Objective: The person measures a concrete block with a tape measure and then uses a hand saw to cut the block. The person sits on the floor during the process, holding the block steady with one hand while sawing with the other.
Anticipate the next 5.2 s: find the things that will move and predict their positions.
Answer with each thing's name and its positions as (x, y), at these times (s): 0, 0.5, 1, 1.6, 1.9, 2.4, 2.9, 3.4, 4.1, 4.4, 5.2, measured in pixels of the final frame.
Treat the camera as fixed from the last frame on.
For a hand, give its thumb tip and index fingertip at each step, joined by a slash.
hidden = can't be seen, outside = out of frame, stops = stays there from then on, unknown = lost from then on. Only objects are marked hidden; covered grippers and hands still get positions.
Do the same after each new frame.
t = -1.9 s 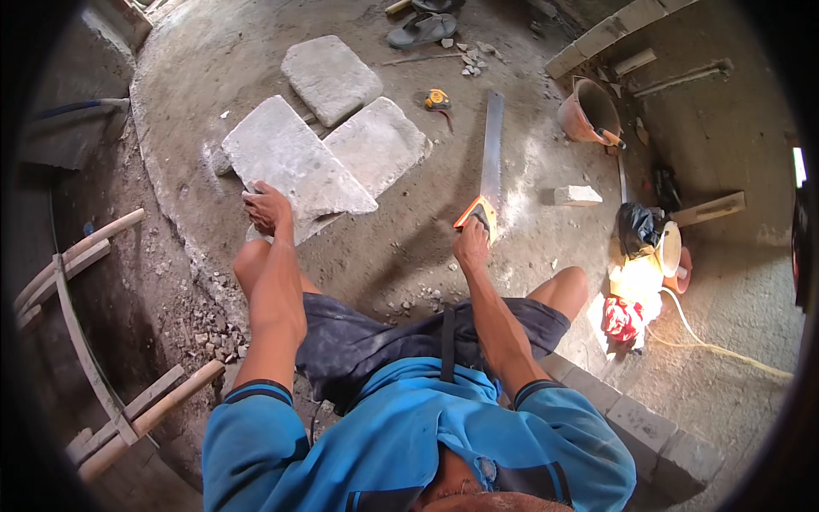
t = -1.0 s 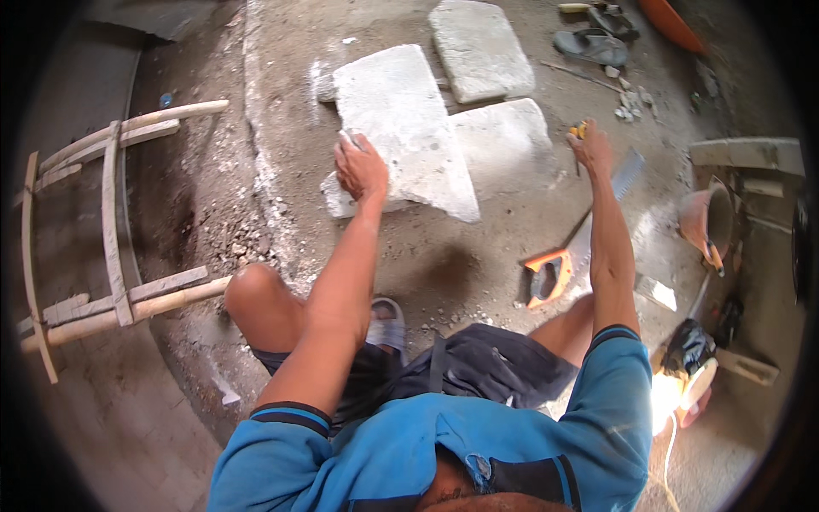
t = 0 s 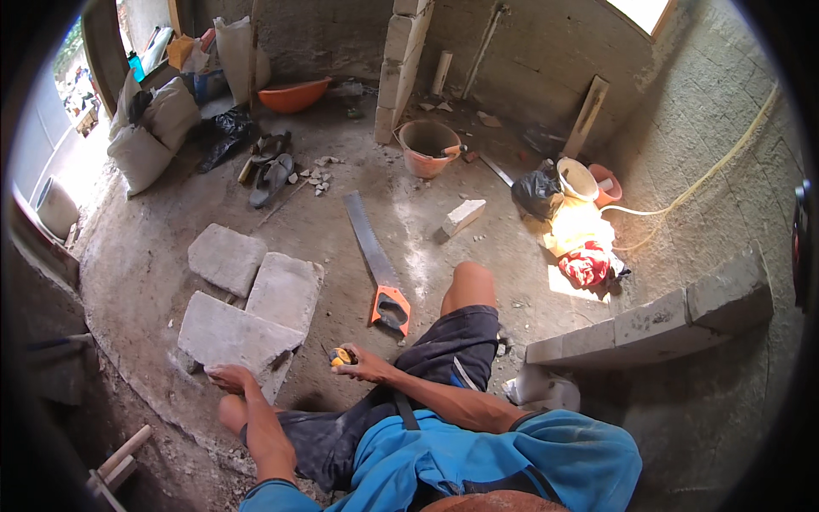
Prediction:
yellow tape measure: (342, 358) (317, 366) (330, 368) (333, 368) (320, 380) (254, 412) (269, 394) (278, 304) (232, 243) (225, 241) (220, 244)
left hand: (215, 365)/(206, 369) (291, 331)/(318, 336) (333, 340)/(336, 346) (337, 349)/(337, 354) (325, 366)/(331, 372) (261, 393)/(265, 397) (267, 366)/(271, 367) (228, 325)/(234, 323) (183, 329)/(184, 327) (190, 316)/(189, 315) (194, 322)/(194, 322)
right hand: (333, 370)/(338, 354) (330, 382)/(308, 346) (342, 354)/(338, 353) (338, 351)/(337, 348) (341, 328)/(341, 327) (278, 308)/(280, 306) (261, 323)/(268, 314) (274, 298)/(287, 302) (230, 261)/(244, 253) (222, 264)/(235, 255) (220, 268)/(231, 259)

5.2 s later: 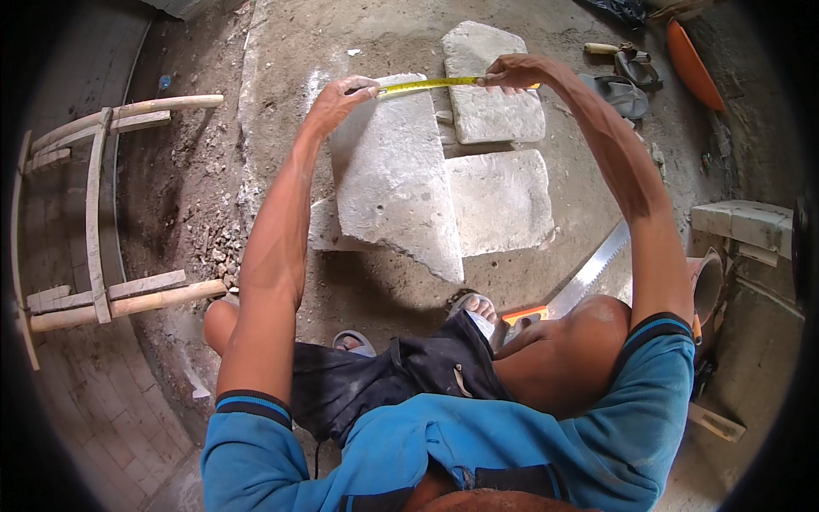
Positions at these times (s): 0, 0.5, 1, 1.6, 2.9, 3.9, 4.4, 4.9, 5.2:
yellow tape measure: (514, 79) (510, 80) (511, 81) (516, 83) (520, 87) (530, 88) (533, 85) (533, 91) (547, 102)
left hand: (377, 92)/(377, 89) (375, 95)/(377, 90) (378, 94)/(379, 90) (379, 93)/(378, 89) (386, 91)/(384, 87) (402, 88)/(397, 83) (403, 85)/(398, 80) (402, 92)/(392, 87) (407, 95)/(400, 90)
right hand: (476, 84)/(494, 90) (472, 86)/(489, 90) (473, 87)/(487, 82) (473, 85)/(490, 84) (481, 86)/(494, 84) (495, 87)/(506, 85) (498, 86)/(506, 79) (498, 92)/(509, 92) (507, 99)/(521, 105)

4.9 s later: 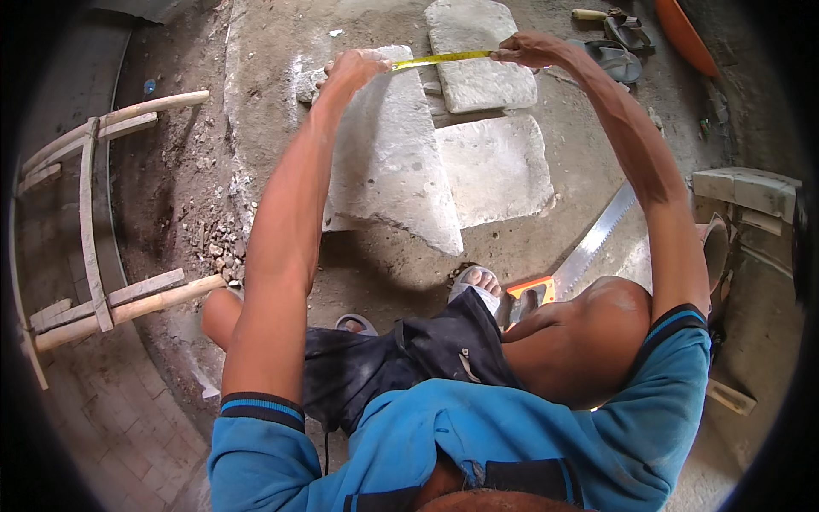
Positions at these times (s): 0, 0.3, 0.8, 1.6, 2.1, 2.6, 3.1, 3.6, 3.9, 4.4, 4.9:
hand saw with orange handle: (580, 256) (580, 256) (580, 256) (580, 256) (581, 252) (551, 228) (406, 146) (405, 142) (410, 153) (407, 116) (413, 107)
yellow tape measure: (525, 54) (539, 64) (495, 119) (392, 249) (353, 299) stops
left hand: (389, 65)/(380, 61) (394, 66)/(387, 63) (315, 95)/(315, 94) (339, 98)/(325, 90) (365, 121)/(334, 122) (357, 121)/(325, 125) (356, 122)/(326, 128) (356, 123)/(326, 127) (359, 121)/(330, 125) (366, 123)/(342, 123) (368, 124)/(343, 120)
right hand: (489, 58)/(501, 59) (499, 64)/(514, 71) (474, 134)/(464, 116) (346, 291)/(361, 258) (516, 295)/(533, 288) (515, 323)/(524, 306) (402, 237)/(427, 250) (405, 233)/(431, 248) (413, 250)/(437, 262) (406, 210)/(422, 217) (407, 206)/(425, 212)

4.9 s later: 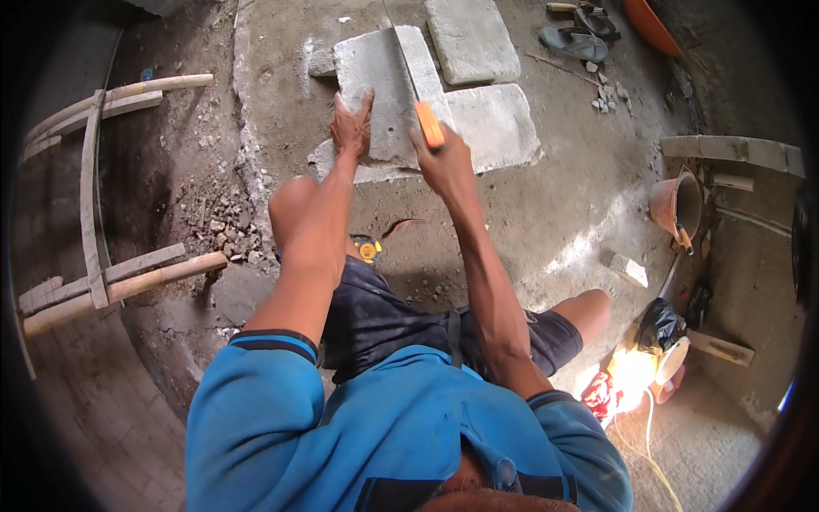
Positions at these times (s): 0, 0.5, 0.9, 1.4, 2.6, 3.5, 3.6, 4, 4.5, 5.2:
hand saw with orange handle: (408, 72) (402, 64) (398, 105) (389, 112) (392, 69) (395, 97) (402, 67) (394, 107) (414, 137) (415, 104)
right hand: (412, 143)/(425, 152) (415, 130)/(427, 142) (420, 174)/(431, 177) (421, 181)/(431, 186) (412, 134)/(425, 146) (422, 176)/(434, 179) (413, 127)/(426, 139) (427, 180)/(439, 184) (434, 212)/(442, 209) (420, 172)/(432, 180)

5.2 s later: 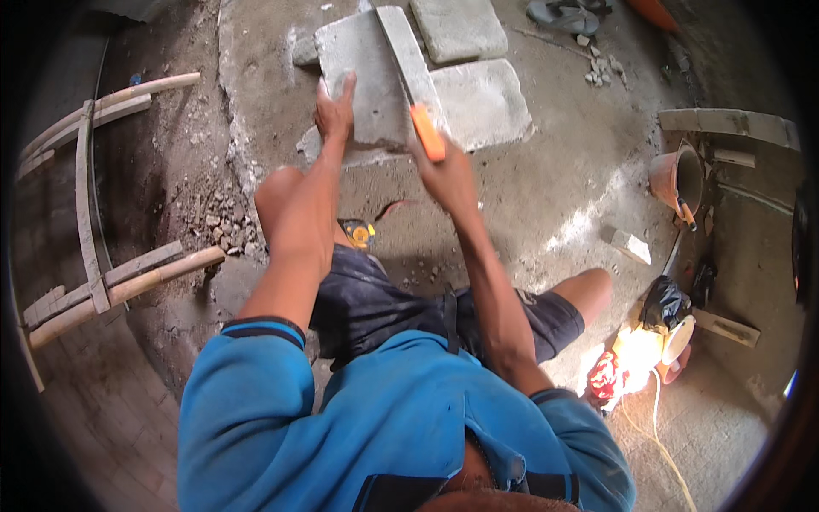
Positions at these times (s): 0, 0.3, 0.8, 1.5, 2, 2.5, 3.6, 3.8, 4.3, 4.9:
hand saw with orange handle: (402, 77) (407, 120) (412, 132) (402, 76) (400, 77) (401, 83) (394, 45) (401, 103) (390, 65) (409, 115)
left hand: (356, 74)/(329, 76) (346, 78)/(323, 84) (348, 76)/(318, 82) (359, 74)/(330, 78) (355, 72)/(330, 77) (356, 75)/(326, 80) (383, 84)/(355, 63) (365, 90)/(338, 74) (367, 92)/(347, 78) (361, 91)/(345, 81)
right hand: (413, 148)/(427, 157) (423, 197)/(434, 198) (430, 211)/(439, 212) (414, 140)/(426, 150) (414, 148)/(428, 157) (423, 167)/(434, 171) (410, 95)/(421, 106) (418, 179)/(431, 183) (404, 131)/(417, 136) (424, 196)/(437, 197)

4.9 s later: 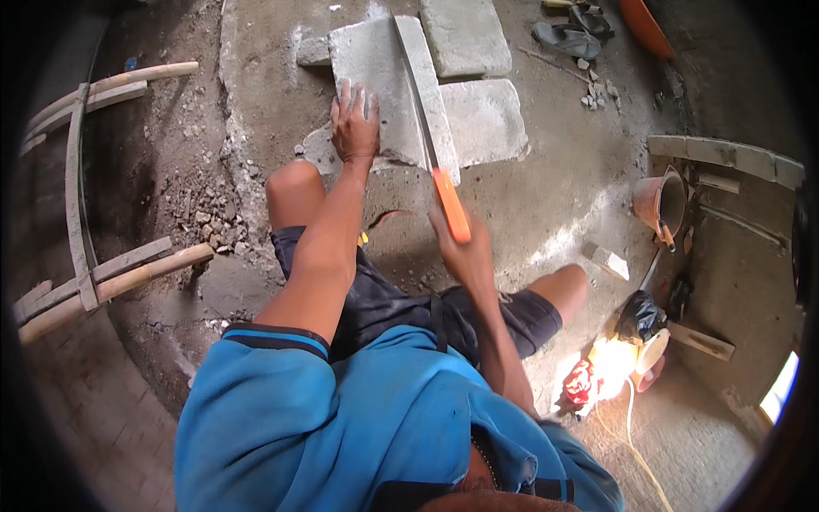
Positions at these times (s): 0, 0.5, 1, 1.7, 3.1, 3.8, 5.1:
hand saw with orange handle: (426, 133) (418, 86) (426, 81) (432, 176) (428, 139) (446, 210) (430, 163)
right hand: (433, 213)/(443, 215) (425, 151)/(433, 159) (430, 137)/(439, 149) (443, 264)/(448, 263) (437, 215)/(443, 219) (464, 307)/(467, 304) (445, 244)/(450, 244)

